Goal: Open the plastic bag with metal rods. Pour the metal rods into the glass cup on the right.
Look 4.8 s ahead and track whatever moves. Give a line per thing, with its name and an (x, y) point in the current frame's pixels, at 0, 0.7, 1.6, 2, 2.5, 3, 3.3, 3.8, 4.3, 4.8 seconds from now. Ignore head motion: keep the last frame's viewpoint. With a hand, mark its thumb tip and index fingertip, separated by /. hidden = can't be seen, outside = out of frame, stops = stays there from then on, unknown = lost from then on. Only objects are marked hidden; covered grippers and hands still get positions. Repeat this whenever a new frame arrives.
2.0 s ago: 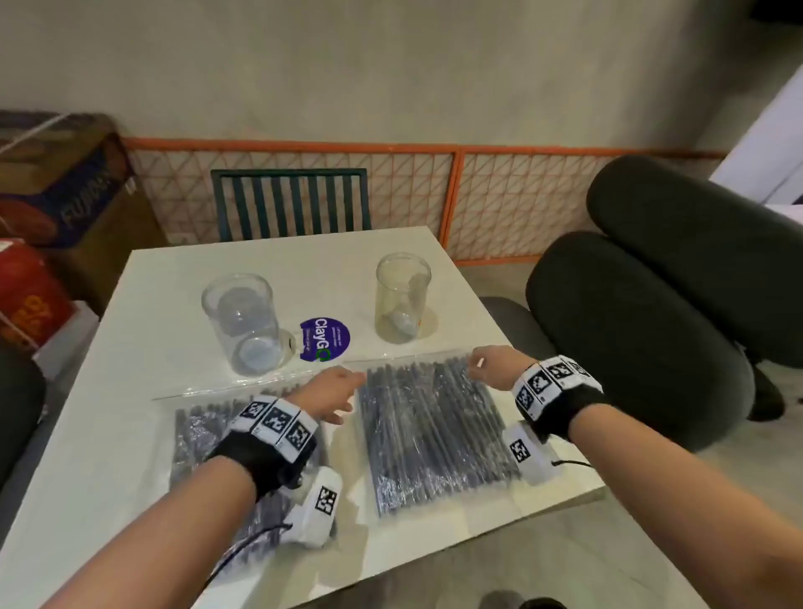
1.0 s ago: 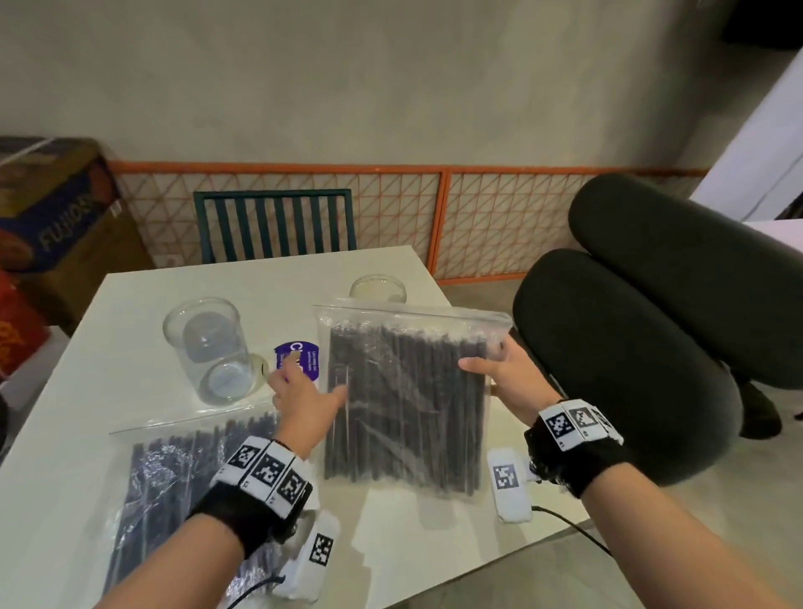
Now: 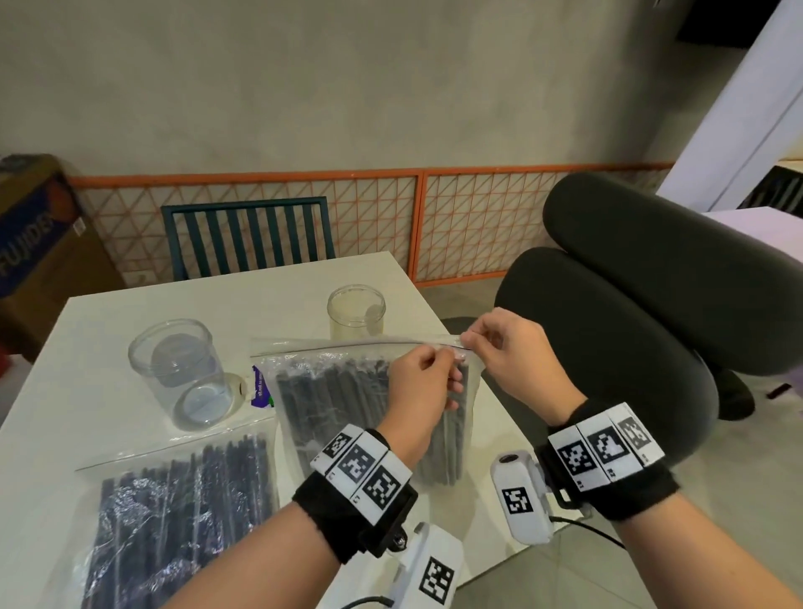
clear plastic zip bag: (366, 404) (371, 408) (376, 416) (377, 421) (366, 413) (360, 434) (376, 435) (379, 421) (376, 426) (373, 427)
bundle of dark metal rods: (366, 412) (371, 415) (376, 424) (378, 431) (364, 420) (356, 434) (376, 429) (374, 422) (369, 416) (372, 414)
left hand: (450, 350)/(467, 357) (411, 339)/(429, 356) (357, 336)/(369, 355) (360, 347)/(377, 370) (333, 371)/(353, 390) (294, 351)/(295, 373) (323, 381)/(335, 386) (324, 366)/(335, 374) (324, 427)/(325, 404) (313, 379)/(338, 410)
right hand: (465, 330)/(469, 340) (437, 338)/(431, 348) (392, 336)/(388, 345) (365, 338)/(358, 338) (380, 314)/(371, 318) (414, 344)/(418, 326) (430, 359)/(422, 379) (416, 357)/(460, 342) (421, 423)/(405, 406) (420, 360)/(429, 391)

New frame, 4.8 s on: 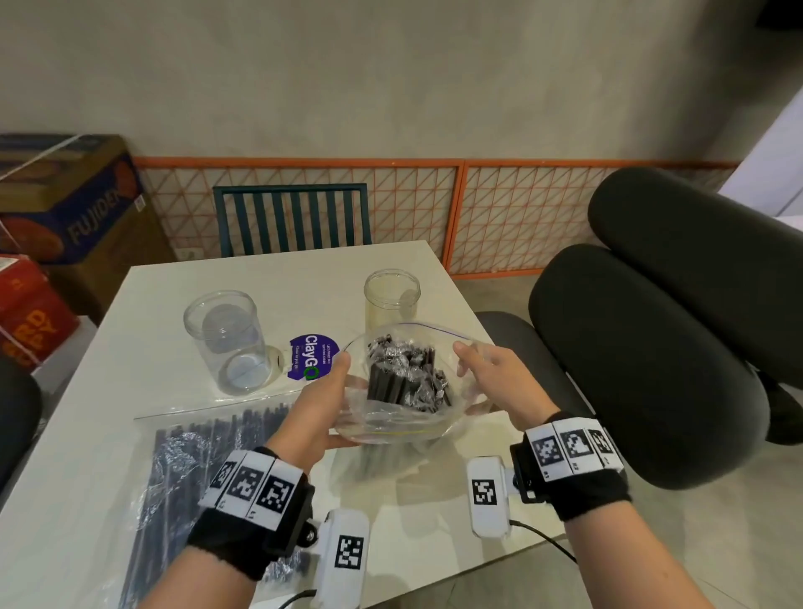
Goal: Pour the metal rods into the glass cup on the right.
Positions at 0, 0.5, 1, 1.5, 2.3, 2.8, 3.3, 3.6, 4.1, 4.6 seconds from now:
clear plastic zip bag: (404, 402) (412, 427) (417, 436) (417, 445) (409, 440) (417, 441) (429, 389) (414, 262) (386, 160) (387, 171)
bundle of dark metal rods: (404, 389) (407, 420) (413, 413) (416, 419) (399, 400) (410, 398) (423, 360) (430, 303) (383, 175) (385, 167)
left hand: (350, 352)/(371, 384) (363, 366)/(363, 393) (370, 428)/(383, 416) (369, 410)/(373, 419) (362, 404)/(366, 402) (363, 392)/(378, 403) (376, 350)/(404, 358) (402, 258)/(437, 293) (399, 203)/(370, 172) (398, 210)/(395, 198)
right hand: (453, 342)/(461, 374) (463, 365)/(461, 378) (465, 443)/(454, 418) (465, 380)/(464, 394) (453, 371)/(471, 356) (459, 404)/(458, 413) (478, 345)/(468, 361) (436, 245)/(425, 263) (410, 204)/(400, 170) (402, 216)/(409, 166)

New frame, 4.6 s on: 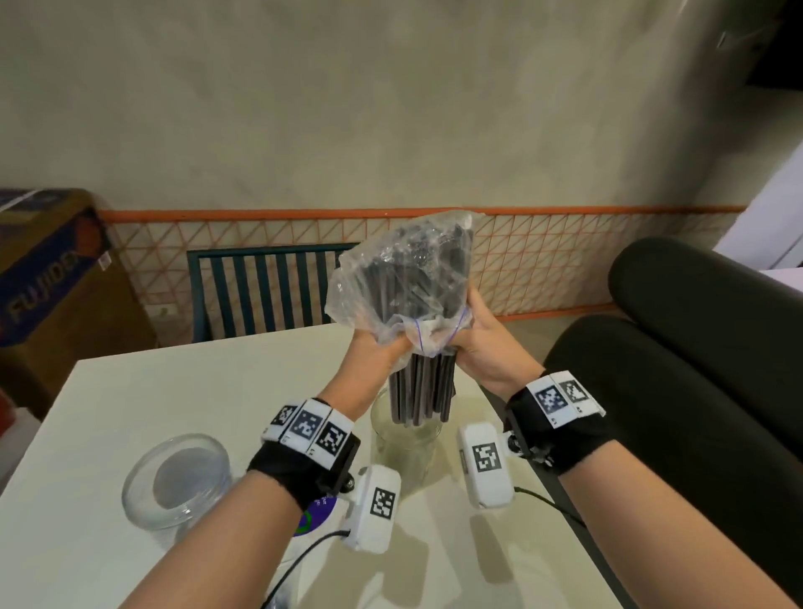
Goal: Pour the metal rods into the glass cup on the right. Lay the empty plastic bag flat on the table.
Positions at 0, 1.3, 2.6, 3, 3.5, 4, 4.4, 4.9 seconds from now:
clear plastic zip bag: (404, 283) (391, 323) (409, 290) (452, 329) (513, 499) (508, 555) (494, 560) (463, 512)
bundle of dark metal rods: (420, 326) (404, 357) (408, 441) stops
left hand: (419, 333)/(414, 313) (404, 367)/(398, 372) (406, 304)/(391, 277) (415, 320)/(420, 313) (528, 499)/(503, 461) outside/(444, 569) (487, 538)/(498, 522) (430, 492)/(449, 494)
right hand: (426, 345)/(431, 275) (419, 375)/(428, 310) (464, 334)/(482, 293) (504, 439)/(515, 406) (509, 474)/(518, 433) (528, 469)/(531, 456) (665, 534)/(666, 518) (604, 577)/(602, 593)

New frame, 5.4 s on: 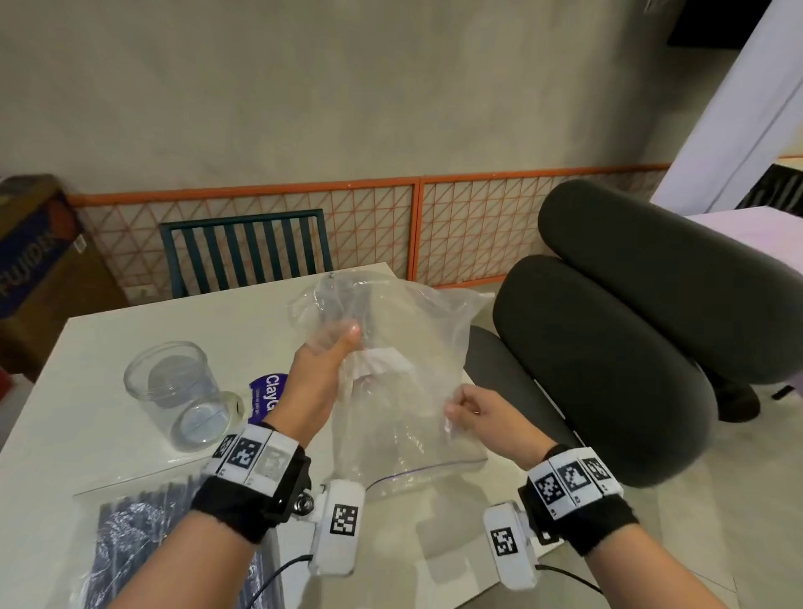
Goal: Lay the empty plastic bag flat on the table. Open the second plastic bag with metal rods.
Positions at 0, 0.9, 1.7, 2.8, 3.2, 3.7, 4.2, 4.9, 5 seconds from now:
clear plastic zip bag: (395, 377) (398, 464) (382, 484) outside stops
clear plastic zip bag: (151, 534) (151, 534) (151, 534) (189, 569) (169, 590) (14, 513) outside outside outside
bundle of dark metal rods: (148, 540) (148, 540) (148, 540) (188, 575) (163, 597) outside outside outside outside
left hand: (355, 322)/(366, 329) (348, 481)/(331, 481) (366, 579)/(364, 467) (137, 531)/(74, 549) (112, 600)/outside outside (131, 427)/(133, 437) (153, 435)/(153, 470) (151, 434)/(154, 467)
right hand: (442, 404)/(448, 414) (473, 422)/(483, 441) (431, 557)/(405, 458) (255, 501)/(279, 461) (238, 508)/(259, 483) (185, 460)/(176, 429) (158, 490)/(161, 430) (219, 384)/(207, 404) (189, 395)/(184, 409)

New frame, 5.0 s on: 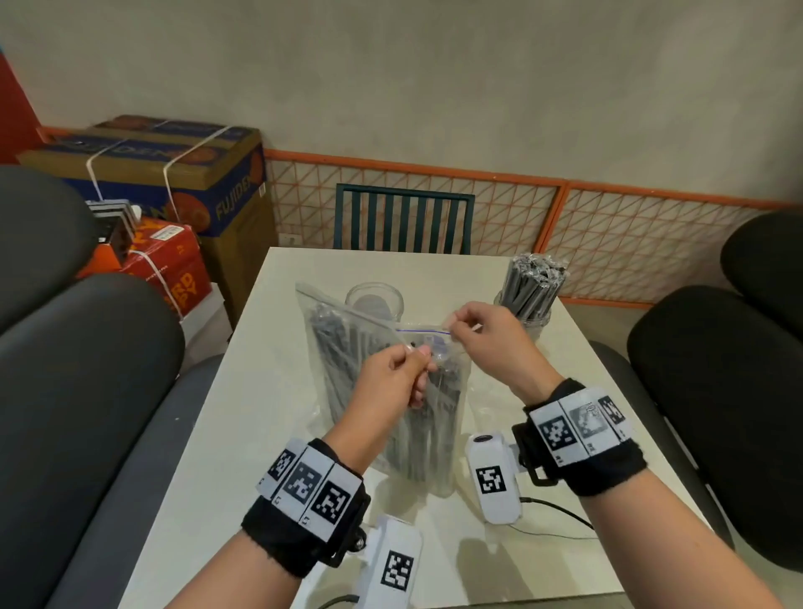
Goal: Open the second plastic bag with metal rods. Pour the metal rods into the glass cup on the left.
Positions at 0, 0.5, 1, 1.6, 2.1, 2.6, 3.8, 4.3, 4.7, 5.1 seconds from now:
clear plastic zip bag: (383, 387) (394, 382) (395, 387) (391, 392) (396, 402) (397, 383) (386, 411) (395, 408) (388, 406) (397, 416)
bundle of dark metal rods: (383, 393) (398, 394) (395, 406) (395, 417) (407, 407) (404, 395) (387, 393) (392, 387) (383, 384) (391, 399)
left hand: (428, 344)/(436, 369) (399, 337)/(408, 346) (371, 312)/(383, 326) (345, 315)/(359, 329) (330, 357)/(332, 358) (329, 325)/(340, 337) (327, 399)/(335, 390) (344, 379)/(336, 394) (350, 413)/(366, 411) (359, 391)/(351, 402)
right hand: (448, 323)/(444, 333) (447, 304)/(440, 315) (394, 310)/(391, 320) (380, 311)/(380, 321) (423, 291)/(416, 301) (451, 333)/(451, 317) (426, 392)/(429, 373) (449, 368)/(438, 367) (423, 366)/(413, 356) (444, 375)/(440, 386)

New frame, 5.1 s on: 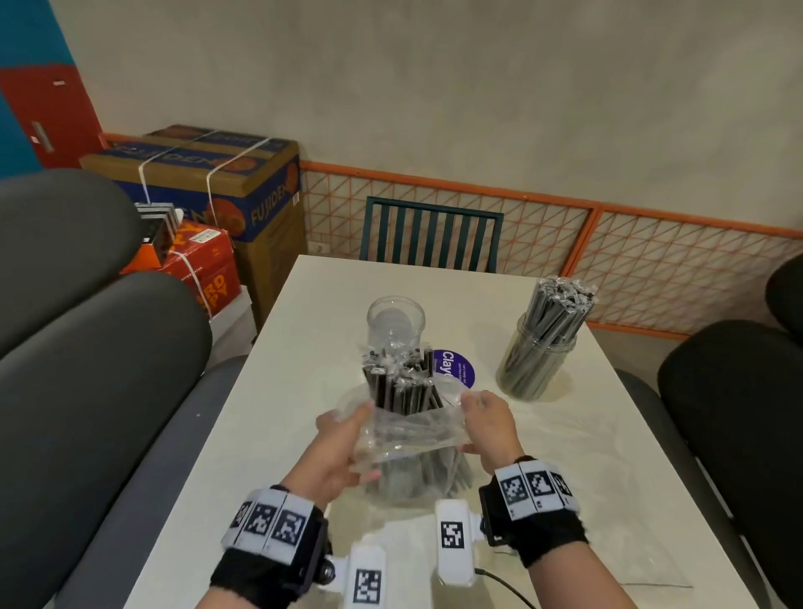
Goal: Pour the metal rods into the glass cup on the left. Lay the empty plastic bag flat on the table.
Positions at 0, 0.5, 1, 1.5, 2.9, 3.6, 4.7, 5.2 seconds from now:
clear plastic zip bag: (412, 433) (416, 433) (438, 392) (415, 224) (392, 225) (479, 260) (622, 412) (620, 424)
bundle of dark metal rods: (406, 414) (405, 402) (436, 379) (423, 287) (402, 327) stops
left hand: (375, 404)/(367, 414) (374, 394)/(405, 412) (398, 352)/(420, 370) (424, 258)/(432, 252) (404, 235)/(391, 204) (440, 222)/(452, 247) (539, 421)/(528, 407) (518, 423)/(533, 430)
right hand: (461, 395)/(457, 406) (462, 387)/(433, 411) (472, 375)/(476, 381) (437, 277)/(452, 236) (413, 278)/(447, 205) (562, 283)/(555, 252) (677, 355)/(678, 358) (675, 378)/(676, 385)

